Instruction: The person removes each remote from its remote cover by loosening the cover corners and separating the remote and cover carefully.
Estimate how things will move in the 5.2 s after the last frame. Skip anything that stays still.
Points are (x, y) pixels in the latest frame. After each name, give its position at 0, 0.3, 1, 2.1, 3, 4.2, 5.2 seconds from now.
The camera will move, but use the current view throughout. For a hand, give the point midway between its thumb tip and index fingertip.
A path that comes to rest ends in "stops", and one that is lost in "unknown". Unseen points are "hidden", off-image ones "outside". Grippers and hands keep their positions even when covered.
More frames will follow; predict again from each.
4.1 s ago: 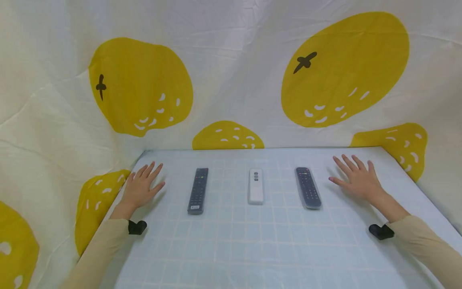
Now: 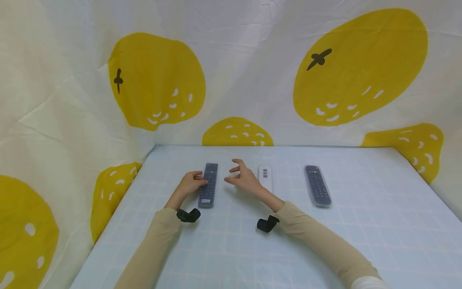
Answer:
slim black rectangular remote: (209, 185) (210, 185) (210, 185) (211, 179) (212, 174) (210, 165) (208, 165)
translucent silicone remote cover: (209, 185) (210, 185) (210, 186) (211, 179) (212, 175) (210, 166) (208, 167)
left hand: (202, 178) (204, 179) (204, 179) (204, 174) (203, 174) (202, 168) (199, 164)
right hand: (228, 170) (224, 171) (220, 176) (216, 180) (217, 176) (212, 169) (210, 163)

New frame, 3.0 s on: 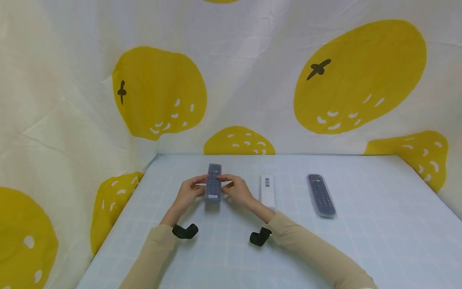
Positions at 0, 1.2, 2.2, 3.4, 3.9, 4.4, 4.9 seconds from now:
slim black rectangular remote: (214, 182) (211, 173) (209, 173) (210, 184) (209, 188) stops
translucent silicone remote cover: (214, 183) (211, 174) (209, 175) (210, 186) (209, 190) stops
left hand: (205, 183) (203, 177) (201, 172) (202, 180) (203, 185) stops
right hand: (218, 184) (213, 177) (211, 171) (213, 176) (214, 180) (214, 184) (215, 187)

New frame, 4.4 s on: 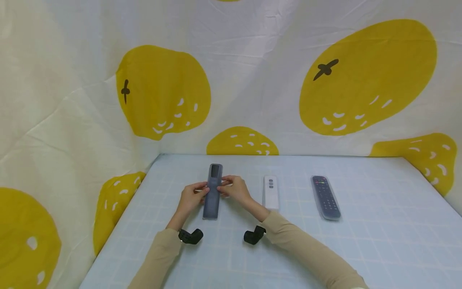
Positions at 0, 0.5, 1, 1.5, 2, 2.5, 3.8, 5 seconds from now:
left hand: (206, 187) (207, 189) (207, 191) (206, 190) (207, 178) (210, 175) (212, 174) (209, 166)
right hand: (218, 184) (218, 188) (218, 190) (219, 189) (219, 179) (220, 174) (219, 176) (217, 168)

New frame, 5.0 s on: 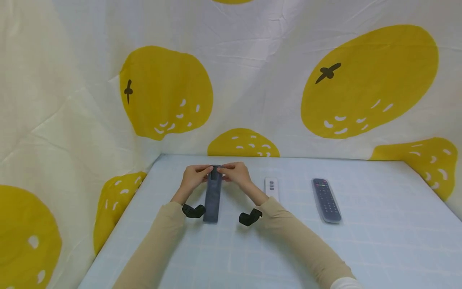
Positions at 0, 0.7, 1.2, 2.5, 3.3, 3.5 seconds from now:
slim black rectangular remote: (213, 193) (213, 194) (213, 192) (215, 188) (214, 179) (214, 180)
translucent silicone remote cover: (213, 196) (213, 196) (213, 195) (215, 192) (214, 185) (214, 186)
left hand: (210, 167) (209, 167) (208, 165) (207, 159) stops
right hand: (218, 168) (218, 168) (217, 166) (219, 160) stops

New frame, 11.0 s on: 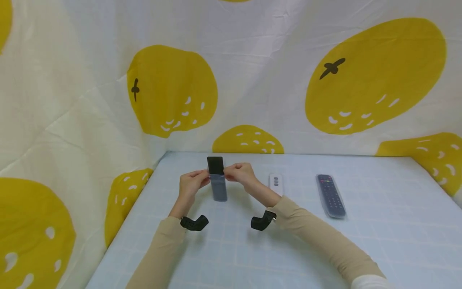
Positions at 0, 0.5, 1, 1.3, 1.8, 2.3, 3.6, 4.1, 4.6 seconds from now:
left hand: (206, 173) (206, 176) (206, 178) (207, 178) (207, 182) (206, 183) (209, 176) stops
right hand: (223, 172) (222, 175) (223, 175) (223, 176) (225, 181) (223, 182) (226, 174) (220, 173) (221, 173)

